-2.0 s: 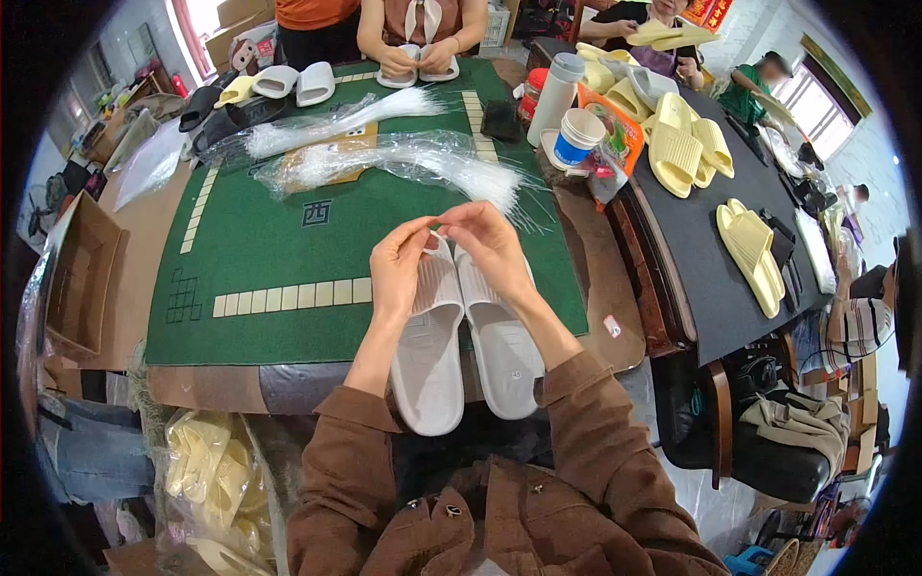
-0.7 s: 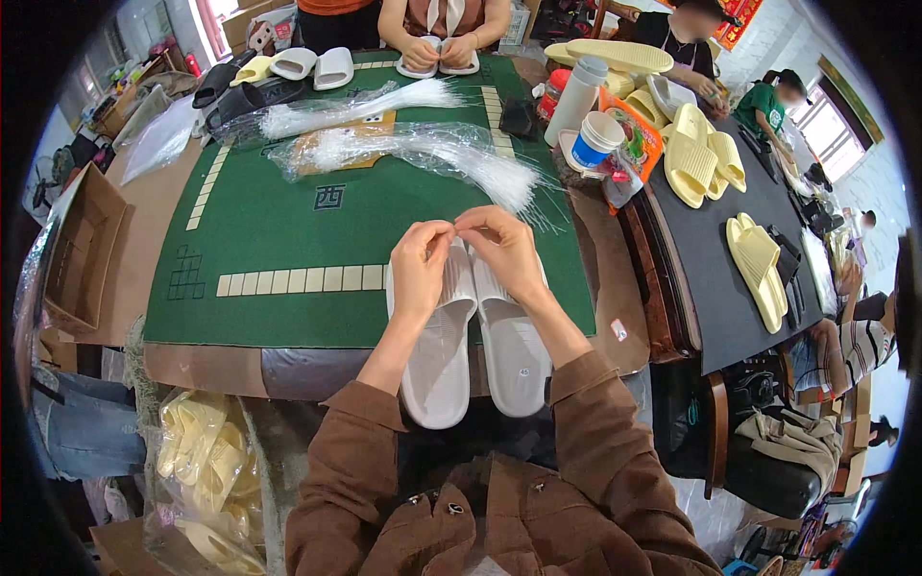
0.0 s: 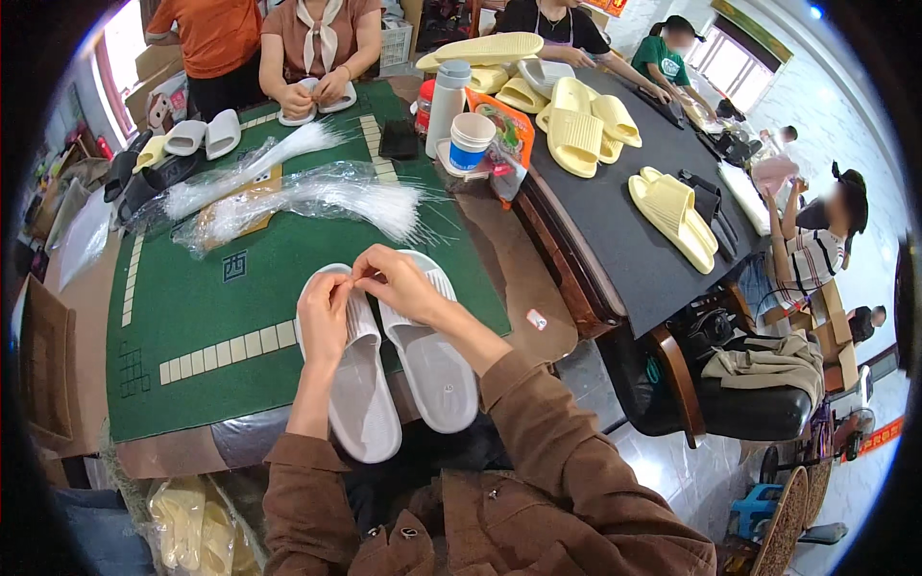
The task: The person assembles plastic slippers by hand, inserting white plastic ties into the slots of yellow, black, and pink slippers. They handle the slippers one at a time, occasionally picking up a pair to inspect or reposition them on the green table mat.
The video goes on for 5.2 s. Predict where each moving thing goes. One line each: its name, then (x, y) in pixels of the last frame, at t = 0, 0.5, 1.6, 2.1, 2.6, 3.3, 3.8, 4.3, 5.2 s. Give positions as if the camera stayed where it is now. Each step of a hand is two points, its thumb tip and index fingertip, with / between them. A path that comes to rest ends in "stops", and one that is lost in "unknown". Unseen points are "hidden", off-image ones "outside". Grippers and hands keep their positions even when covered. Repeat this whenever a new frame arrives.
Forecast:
pair of gray slippers: (386, 353) (391, 343) (141, 393) stops
pair of yellow slippers: (583, 125) (581, 123) (634, 174) (403, 340) (428, 354) (389, 345) (388, 335) (399, 345) (360, 357)
pair of yellow slippers: (673, 216) (673, 216) (673, 216) (673, 216) (673, 216) (673, 216) (673, 216) (677, 227) (479, 335)
left hand: (345, 283)/(344, 279) (413, 353)/(423, 311) (140, 399)/(130, 363) (197, 393)/(184, 367) (408, 417)/(402, 376) (337, 400)/(349, 372) (399, 411)/(395, 363) (437, 406)/(414, 359) (418, 396)/(385, 357)
right hand: (358, 285)/(359, 275) (570, 174)/(578, 155) (644, 214)/(676, 145) (388, 380)/(379, 296) (503, 335)/(462, 306) (416, 342)/(424, 333) (425, 356)/(418, 342) (697, 236)/(710, 217) (484, 335)/(494, 319)

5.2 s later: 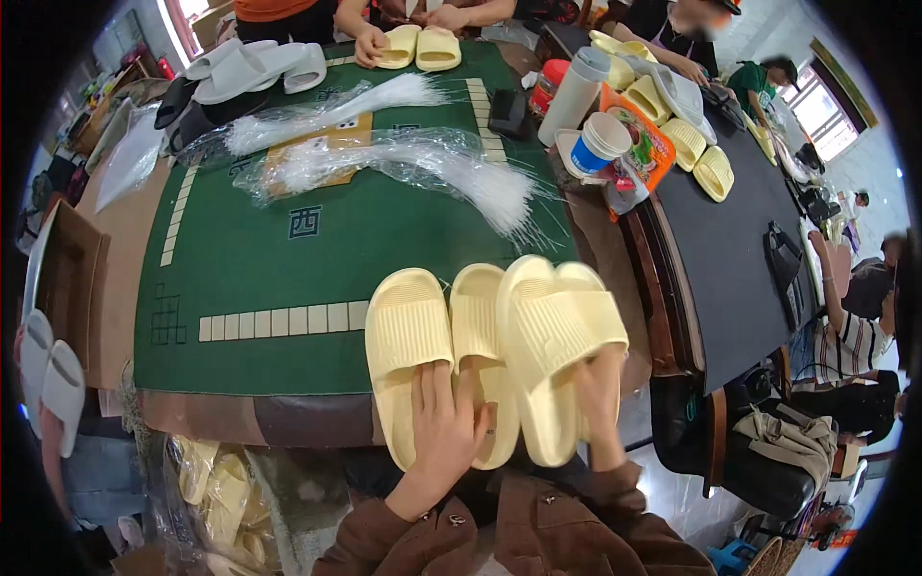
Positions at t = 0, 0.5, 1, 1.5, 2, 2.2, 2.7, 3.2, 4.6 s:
pair of yellow slippers: (438, 360) (258, 348) (154, 347) stops
pair of yellow slippers: (559, 353) (545, 355) (422, 346) (426, 351) (423, 357) (425, 357) (424, 373) (424, 373) (427, 391)
white plastic tie: hidden hidden hidden (557, 245) (566, 317) (570, 359) (570, 509) (471, 486) hidden
left hand: (488, 408)/(465, 364) (273, 369)/(259, 344) (221, 333)/(212, 305) (445, 362)/(440, 319) (439, 361)/(442, 320) (439, 360)/(442, 319) (543, 470)/(558, 439) (438, 474)/(444, 465) (445, 383)/(425, 371)
right hand: (565, 356)/(578, 341) (551, 354)/(562, 361) (410, 352)/(432, 359) (570, 245)/(561, 236) (615, 253)/(604, 227) (787, 344)/(782, 309) (585, 567)/(578, 564) (656, 414)/(648, 381) (432, 395)/(443, 368)

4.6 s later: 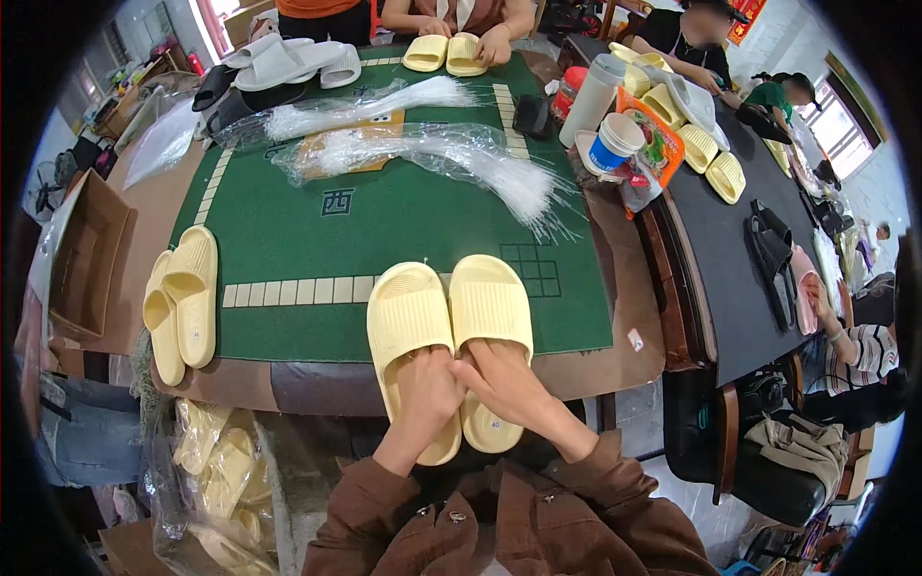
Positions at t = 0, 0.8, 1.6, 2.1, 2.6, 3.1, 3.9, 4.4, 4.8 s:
pair of yellow slippers: (449, 357) (447, 357) (446, 359) (471, 357) (496, 355) (243, 281) (175, 302) stops
pair of black slippers: (769, 261) (769, 261) (769, 261) (769, 261) (769, 261) (771, 262) (694, 305) (508, 332) (494, 334)
left hand: (466, 360)/(446, 348) (473, 356)/(442, 360) (464, 347)/(435, 336) (429, 387)/(419, 358) (495, 379)/(476, 312) (231, 299)/(219, 252) (277, 322)/(272, 293) (434, 364)/(413, 314) (476, 342)/(467, 302)
right hand: (453, 365)/(465, 343) (417, 260)/(420, 256) (437, 277)/(437, 272) (458, 240)/(458, 242) (695, 249)/(690, 228) (799, 324)/(794, 318) (647, 367)/(660, 361) (548, 356)/(551, 335) (559, 334)/(584, 291)

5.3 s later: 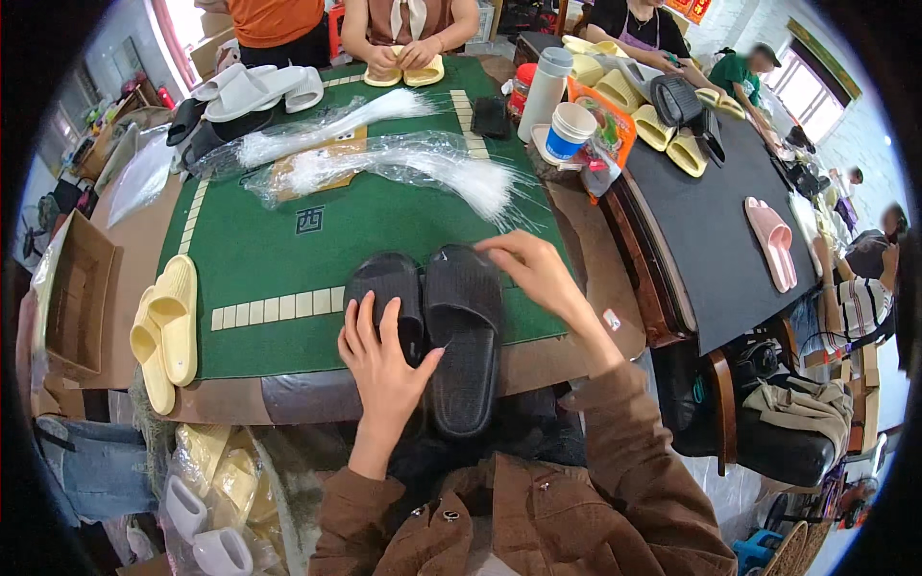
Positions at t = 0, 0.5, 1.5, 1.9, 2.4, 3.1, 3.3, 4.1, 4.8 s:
pair of black slippers: (426, 334) (426, 341) (427, 343) (426, 345) (438, 344) (412, 334) (416, 332) (377, 325) (205, 327)
pair of pink slippers: (769, 242) (769, 242) (769, 242) (769, 242) (769, 242) (765, 241) (769, 247) (708, 255) (702, 269)
left hand: (436, 349)/(394, 301) (436, 350)/(419, 303) (401, 253)/(397, 247) (398, 258)/(393, 259) (376, 266)/(385, 261) (408, 351)/(412, 305) (409, 344)/(415, 301) (371, 321)/(368, 282) (185, 323)/(178, 293)
right hand: (491, 254)/(483, 246) (420, 267)/(421, 263) (413, 254)/(412, 243) (406, 267)/(403, 246) (473, 243)/(470, 237) (754, 243)/(755, 232) (755, 249)/(756, 240) (720, 289)/(717, 277) (714, 264)/(724, 263)

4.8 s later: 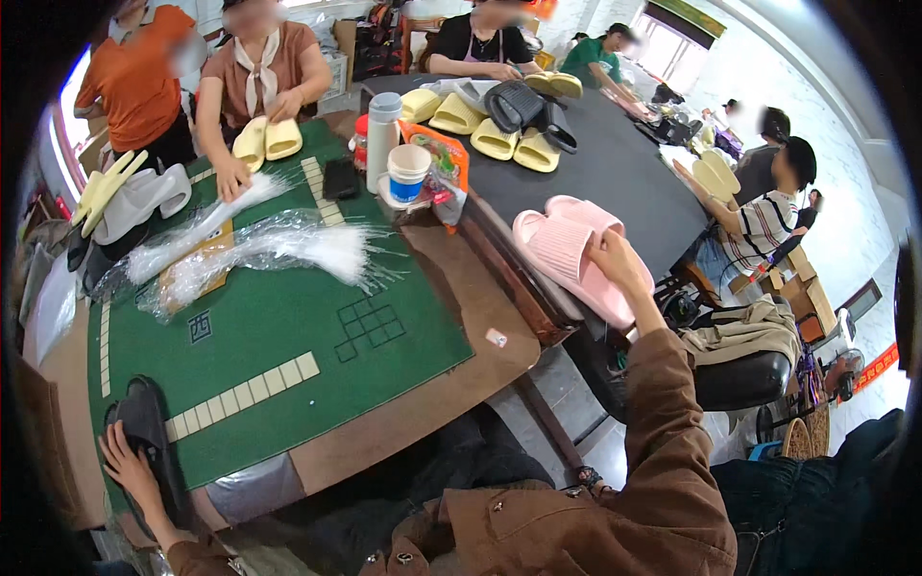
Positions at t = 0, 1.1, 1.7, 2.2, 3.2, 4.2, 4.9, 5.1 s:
pair of black slippers: (147, 449) (129, 463) stops
pair of pink slippers: (579, 256) (339, 386) (323, 382) (320, 378) (332, 384) (322, 390) (281, 411) (274, 413)
pair of black slippers: (527, 112) (527, 112) (527, 112) (528, 115) (583, 249) (584, 255) (448, 332) (463, 331)
left hand: (129, 449)/(114, 421) (347, 394)/(306, 359) (332, 401)/(311, 357) (328, 416)/(306, 368) (325, 392)/(308, 351) (341, 418)/(316, 394) (313, 428)/(286, 408) (317, 429)/(284, 404)
right hand: (589, 247)/(601, 243) (417, 341)/(417, 304) (544, 181)/(540, 176) (502, 136)/(514, 117) (621, 327)/(615, 288) (597, 269)/(611, 243) (498, 304)/(500, 318) (503, 306)/(492, 300)

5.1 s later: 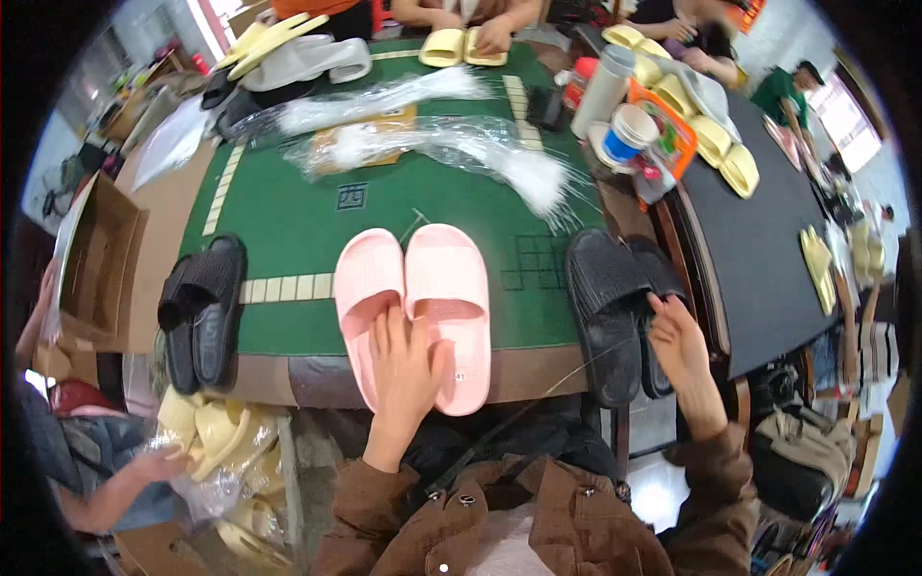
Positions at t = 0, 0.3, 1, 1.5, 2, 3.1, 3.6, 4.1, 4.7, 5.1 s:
pair of pink slippers: (413, 317) (416, 322) (433, 331) (458, 334) (463, 338) (456, 341) (461, 340) (457, 335) (452, 345) (460, 339)
left hand: (441, 346)/(418, 308) (447, 348)/(423, 307) (468, 352)/(444, 322) (425, 289)/(435, 276) (435, 265)/(431, 253) (432, 255)/(432, 253) (425, 246)/(425, 244) (428, 234)/(431, 231) (403, 254)/(408, 244) (498, 419)/(496, 371)
right hand: (669, 305)/(659, 293) (724, 282)/(723, 246) (460, 235)/(447, 227) (450, 240)/(452, 234) (449, 254)/(445, 252) (456, 243)/(454, 241) (464, 242)/(459, 242) (466, 234)/(462, 234) (459, 249)/(452, 244) (536, 271)/(504, 256)

